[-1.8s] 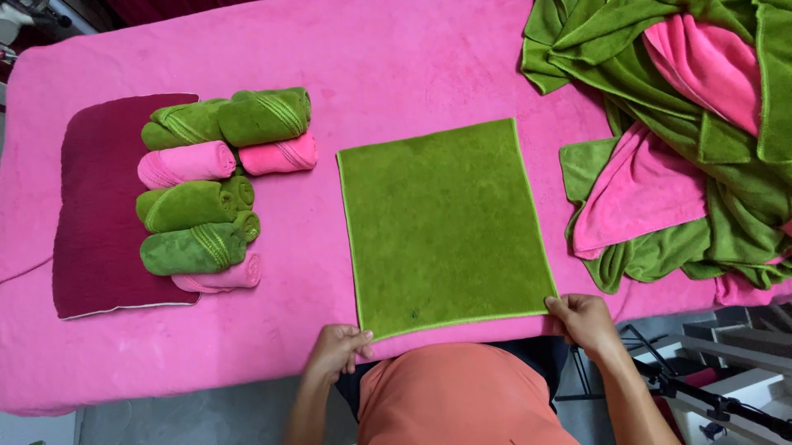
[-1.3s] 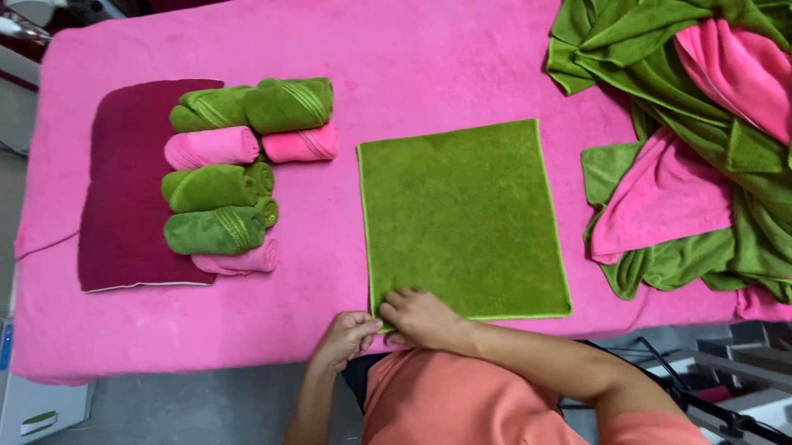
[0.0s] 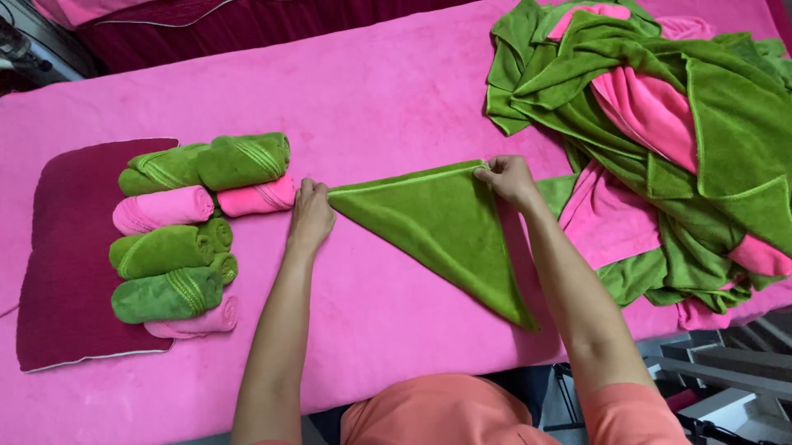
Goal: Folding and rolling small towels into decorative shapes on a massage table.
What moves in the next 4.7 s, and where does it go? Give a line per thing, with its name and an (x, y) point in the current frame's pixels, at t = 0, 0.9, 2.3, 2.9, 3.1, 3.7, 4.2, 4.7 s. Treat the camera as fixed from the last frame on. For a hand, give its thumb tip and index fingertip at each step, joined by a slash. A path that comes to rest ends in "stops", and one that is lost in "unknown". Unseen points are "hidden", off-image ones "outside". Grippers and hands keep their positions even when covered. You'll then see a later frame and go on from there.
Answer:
small green square towel: (448, 225) (433, 225) (438, 219) (440, 219) (441, 221) (433, 261) (415, 259) (427, 258)
left hand: (323, 209)/(325, 197) (420, 224)/(402, 205) (389, 225)/(373, 195) (355, 200)/(313, 193) (349, 205)/(328, 200) (328, 254)/(296, 246) (394, 273)/(361, 238) (390, 263)/(372, 232)
right hand: (475, 175)/(481, 176) (432, 211)/(444, 183) (479, 328)/(491, 284) (502, 305)/(518, 304) (515, 305)/(520, 319) (528, 339)/(545, 342) (412, 252)/(418, 218) (440, 325)/(448, 282)

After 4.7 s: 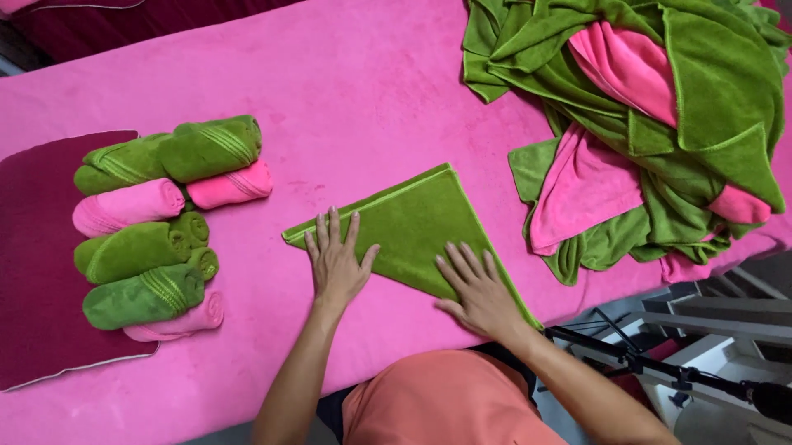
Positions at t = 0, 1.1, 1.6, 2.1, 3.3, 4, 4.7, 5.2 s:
small green square towel: (415, 235) (416, 242) (422, 240) (435, 261) (419, 260) (420, 255) (388, 252) (407, 254)
left hand: (378, 244)/(356, 214) (363, 248)/(318, 221) (370, 244)/(352, 228) (389, 204)/(404, 213) (412, 269)/(390, 228) (415, 276)/(403, 219) (346, 253)/(320, 220) (416, 245)/(402, 211)
right hand: (433, 301)/(438, 257) (441, 189)/(433, 163) (441, 188)/(438, 158) (431, 217)/(430, 210) (463, 251)/(462, 255) (440, 295)/(451, 243) (389, 267)/(392, 226) (403, 272)/(409, 229)

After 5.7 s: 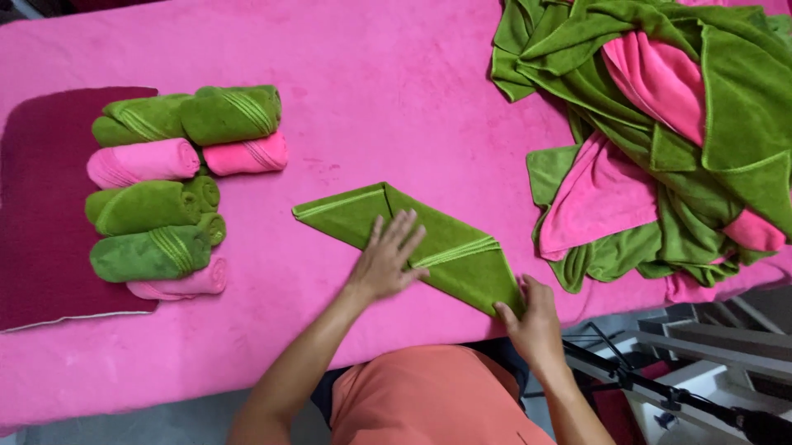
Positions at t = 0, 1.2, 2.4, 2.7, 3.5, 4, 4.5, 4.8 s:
small green square towel: (427, 242) (421, 226) (413, 228) (411, 232) (414, 234) (413, 228) stops
left hand: (429, 267)/(423, 221) (425, 218)/(407, 213) (393, 222)/(390, 221) (403, 223)/(398, 224) (413, 311)/(412, 300) (402, 332)/(389, 352) (405, 333)/(397, 359) (397, 340)/(379, 364)
right hand: (498, 305)/(522, 275) (447, 127)/(431, 137) (373, 150)/(371, 112) (356, 136)/(364, 103) (372, 205)/(373, 154) (392, 255)/(377, 206) (399, 299)/(379, 244) (406, 349)/(376, 296)

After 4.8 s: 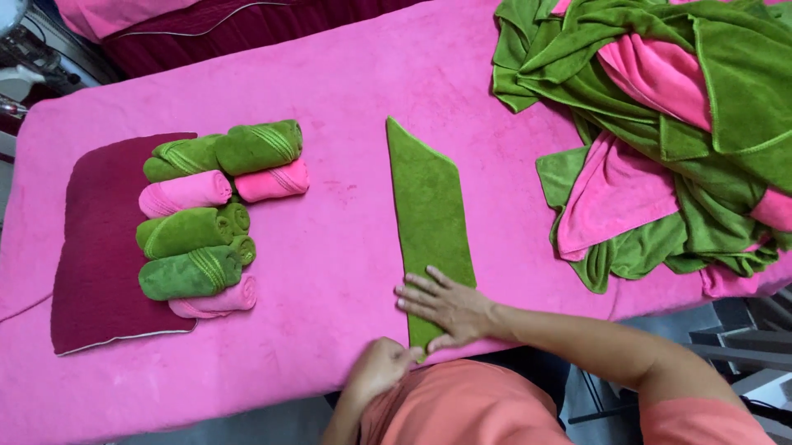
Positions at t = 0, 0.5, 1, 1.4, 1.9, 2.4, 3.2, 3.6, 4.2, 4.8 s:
small green square towel: (431, 232) (431, 237) (433, 232) (431, 219) (431, 215) (432, 217) (427, 215) (429, 214) (432, 214) (435, 252)
left hand: (419, 348)/(402, 373) (401, 324)/(423, 304) (415, 328)/(437, 311) (411, 257)/(404, 249) (421, 270)/(416, 247) (423, 270)/(416, 246) (424, 267)/(421, 244) (423, 265)/(417, 230) (412, 286)/(423, 267) (434, 333)/(441, 304)
right hand: (427, 354)/(395, 304) (438, 345)/(425, 329) (458, 331)/(447, 302) (454, 288)/(465, 282) (456, 276)/(470, 284) (463, 272)/(472, 285) (449, 279)/(450, 268) (436, 297)/(433, 267) (456, 289)/(442, 279) (469, 330)/(461, 313)

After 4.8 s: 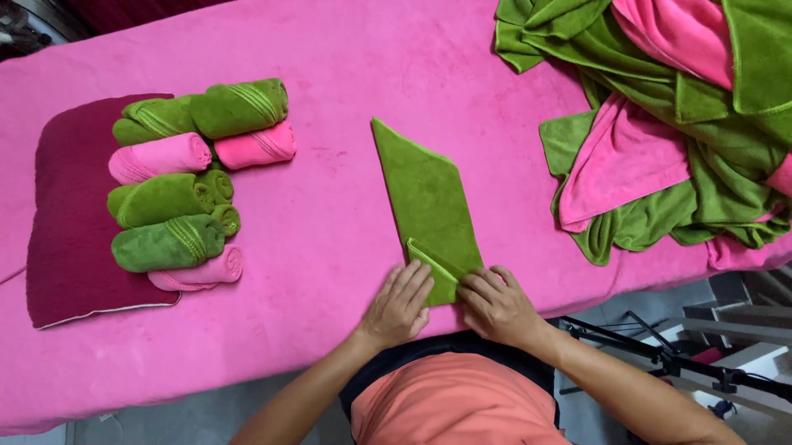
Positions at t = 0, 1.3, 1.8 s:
left hand: (427, 307)/(434, 277) (433, 292)/(430, 274) (418, 273)/(419, 266)
right hand: (463, 303)/(454, 285) (441, 290)/(432, 276) (425, 274)/(429, 267)

